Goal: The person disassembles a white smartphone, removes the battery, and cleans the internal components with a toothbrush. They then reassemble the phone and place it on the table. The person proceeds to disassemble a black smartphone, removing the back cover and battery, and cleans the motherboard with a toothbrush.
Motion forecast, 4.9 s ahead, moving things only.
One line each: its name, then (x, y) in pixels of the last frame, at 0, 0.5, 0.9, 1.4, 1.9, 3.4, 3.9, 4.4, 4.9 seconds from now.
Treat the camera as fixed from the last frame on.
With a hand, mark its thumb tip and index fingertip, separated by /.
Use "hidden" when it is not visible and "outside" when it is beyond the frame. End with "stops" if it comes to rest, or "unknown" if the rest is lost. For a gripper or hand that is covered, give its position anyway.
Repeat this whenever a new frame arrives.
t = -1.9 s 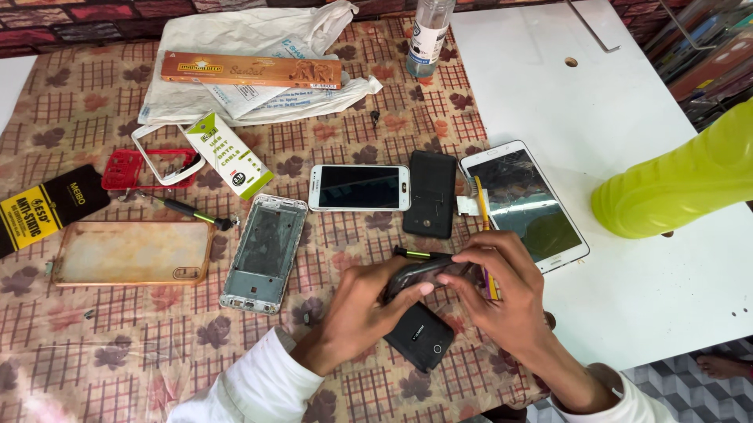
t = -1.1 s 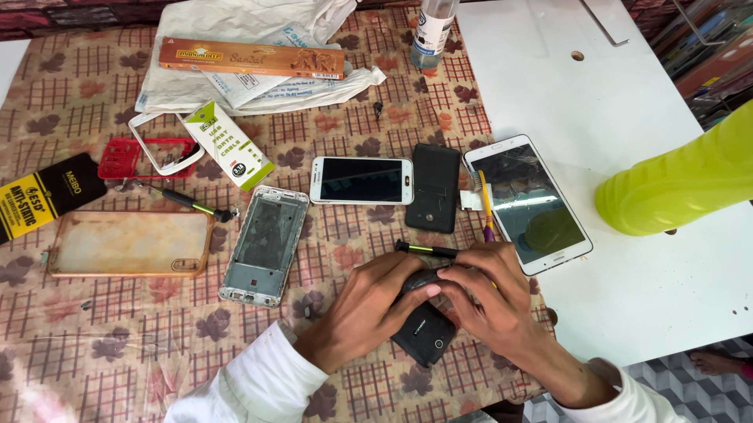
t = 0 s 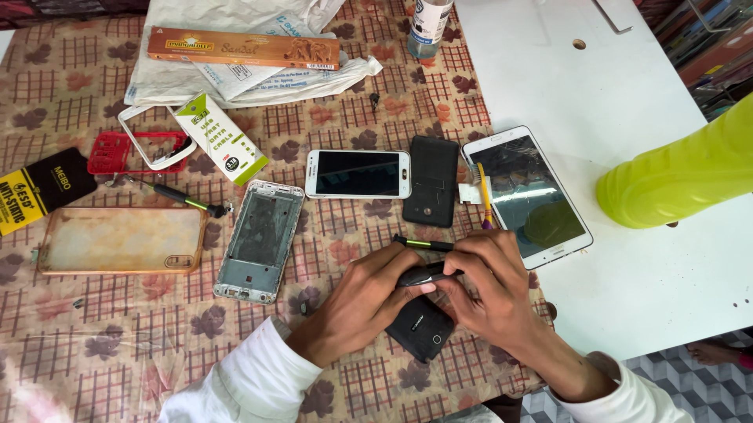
black phone front with display: (424, 276) (428, 279) (429, 279) (437, 271) (421, 283) (422, 293) (430, 293) (423, 296) (417, 284)
black phone mid-frame: hidden (434, 261) (438, 258) (439, 259) (411, 260) (374, 238) (358, 231) stops
blue phone motherboard: hidden hidden hidden hidden hidden (415, 286) (425, 277) (412, 276) (409, 244)
left hand: (414, 290)/(423, 262) (412, 290)/(425, 264) (435, 296)/(423, 259) (419, 278)/(430, 250) (401, 251)/(403, 266) (349, 227)/(347, 214) (412, 306)/(419, 291) (409, 318)/(421, 285) (380, 248)/(389, 222)
right hand: (438, 278)/(451, 264) (441, 275)/(457, 267) (445, 277)/(462, 264) (444, 270)/(464, 260) (439, 273)/(447, 271) (440, 288)/(444, 284) (443, 289)/(452, 278) (442, 294)/(436, 282) (435, 292)/(444, 279)

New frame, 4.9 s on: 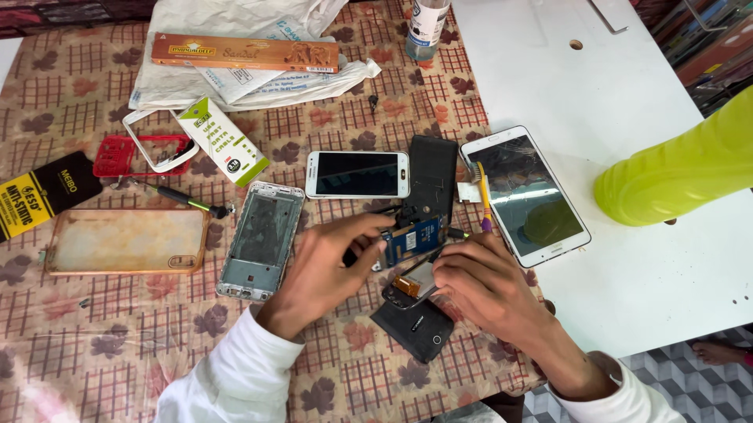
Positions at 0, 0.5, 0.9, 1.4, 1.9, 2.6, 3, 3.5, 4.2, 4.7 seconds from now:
black phone front with display: (416, 282) (430, 272) (439, 266) (433, 277) (504, 274) (416, 338) (411, 346) (416, 343) (427, 356) (427, 356)
blue phone motherboard: (408, 242) (385, 251) (392, 258) (384, 251) (384, 251) (384, 251) (384, 251) (384, 251) (398, 271) (405, 296)
black phone back cover: (414, 325) (414, 325) (414, 325) (414, 325) (414, 336) (354, 395) stops
yellow and purple toothbrush: (487, 226) (487, 226) (487, 226) (487, 226) (487, 226) (487, 226) (487, 226) (483, 231) (499, 226) (495, 250)
left hand: (380, 247)/(388, 220) (365, 233)/(363, 219) (393, 272)/(399, 252) (412, 306)/(426, 245) (402, 368)/(450, 266) (385, 369)/(371, 321) (384, 357)/(405, 315) (403, 357)/(388, 327) (377, 275)/(392, 252) (399, 330)/(398, 288)
right hand: (435, 290)/(443, 277) (443, 274)/(446, 261) (447, 264)/(450, 246) (436, 282)/(435, 249) (509, 267)/(521, 249) (447, 374)/(426, 342) (475, 285)/(478, 279) (491, 249)/(486, 211) (501, 239)/(504, 219) (497, 261)/(494, 261)

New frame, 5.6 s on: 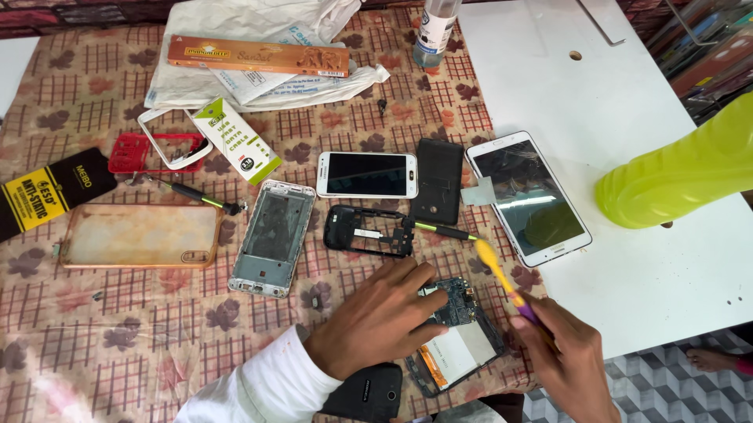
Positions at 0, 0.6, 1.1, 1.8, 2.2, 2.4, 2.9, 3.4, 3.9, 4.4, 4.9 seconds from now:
black phone front with display: (456, 354) (456, 354) (450, 327) (457, 338) (455, 342) (461, 347) stops
blue phone motherboard: (447, 303) (430, 274) (435, 283) (435, 298) (433, 279) (436, 284) stops
yellow and purple toothbrush: (525, 309) (515, 324) (493, 358) (503, 380) (511, 385) (527, 387) (560, 337) (521, 305) (551, 301) (532, 226) (533, 235)
left hand: (439, 337)/(437, 301) (429, 301)/(420, 272) (428, 310)/(413, 279) (430, 330)/(423, 273) (430, 310)/(411, 262) (438, 313)/(416, 266) (437, 317)/(426, 269) stops
right hand: (518, 319)/(525, 294) (500, 328)/(500, 295) (495, 360)/(482, 327) (494, 381)/(488, 350) (508, 382)/(502, 361) (523, 379)/(522, 364) (526, 336)/(532, 294) (527, 322)/(512, 281) (550, 312)/(549, 273) (521, 225)/(529, 216) (511, 241)/(515, 228)

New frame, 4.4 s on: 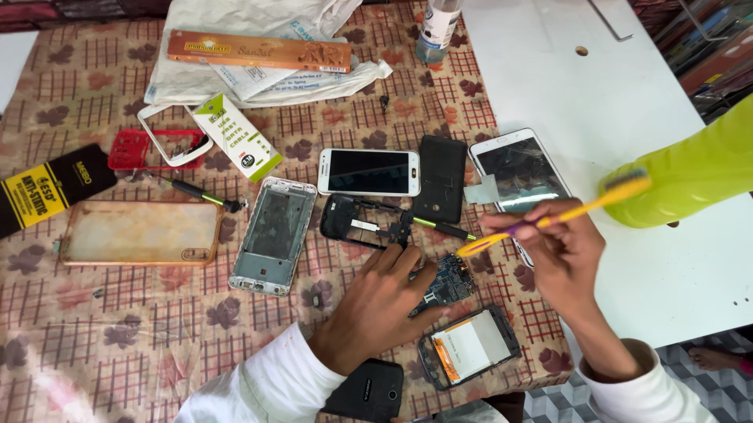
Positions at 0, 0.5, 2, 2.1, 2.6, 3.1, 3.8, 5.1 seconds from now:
yellow and purple toothbrush: (535, 223) (535, 232) (539, 246) (546, 246) (543, 264) (540, 260) (536, 258) (543, 264)
left hand: (439, 317)/(430, 271) (439, 312)/(428, 266) (441, 313)/(448, 277) (442, 315)/(447, 274) (444, 314)/(446, 273) (443, 314)/(448, 270) (445, 316)/(462, 279) (444, 315)/(462, 278)
right hand: (524, 222)/(532, 213) (514, 238)/(517, 225) (506, 243)/(521, 237) (513, 242)/(528, 237) (502, 254)/(519, 248) (508, 252)/(522, 248) (502, 254)/(514, 249) (501, 259)/(512, 244)

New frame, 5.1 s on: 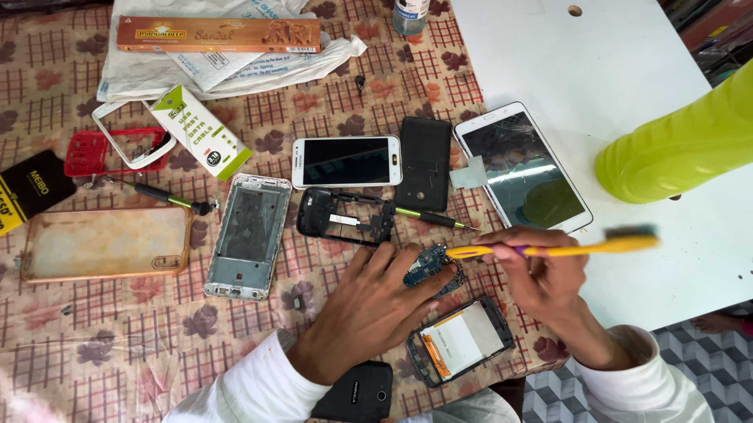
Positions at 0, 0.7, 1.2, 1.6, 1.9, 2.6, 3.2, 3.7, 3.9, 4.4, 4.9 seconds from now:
yellow and purple toothbrush: (537, 250) (564, 219) (518, 306) (488, 284) (523, 314) (507, 313) (497, 296) (524, 338) (502, 313) (513, 338) (518, 346)
left hand: (434, 310)/(451, 270) (432, 311)/(417, 251) (427, 308)/(413, 253) (427, 306)/(414, 258) (426, 305)/(414, 259) stops
right hand: (492, 247)/(503, 230) (546, 226)/(559, 180) (521, 313)/(516, 289) (500, 296)/(493, 278) (536, 326)/(528, 303) (515, 323)/(510, 302) (507, 308)/(503, 293) (535, 354)/(531, 329) (512, 325)/(507, 302) (524, 348)/(520, 331) (520, 350)/(517, 329)

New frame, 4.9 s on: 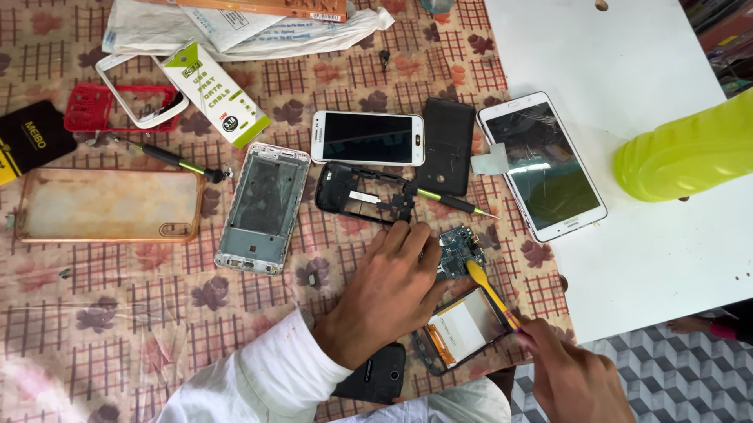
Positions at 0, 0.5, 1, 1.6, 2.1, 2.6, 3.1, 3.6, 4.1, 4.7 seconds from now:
yellow and purple toothbrush: (524, 335) (504, 318) (492, 305) (573, 275) (551, 200) (552, 223) (550, 228) (557, 230) (554, 234) (550, 235)
right hand: (526, 339)/(524, 319) (513, 333)/(506, 308) (500, 321)/(500, 303) (526, 268)/(541, 265) (522, 207)/(518, 205) (517, 216)/(521, 221) (512, 218)/(518, 224) (521, 218)/(528, 224) (512, 221)/(523, 226) (505, 221)/(516, 227)

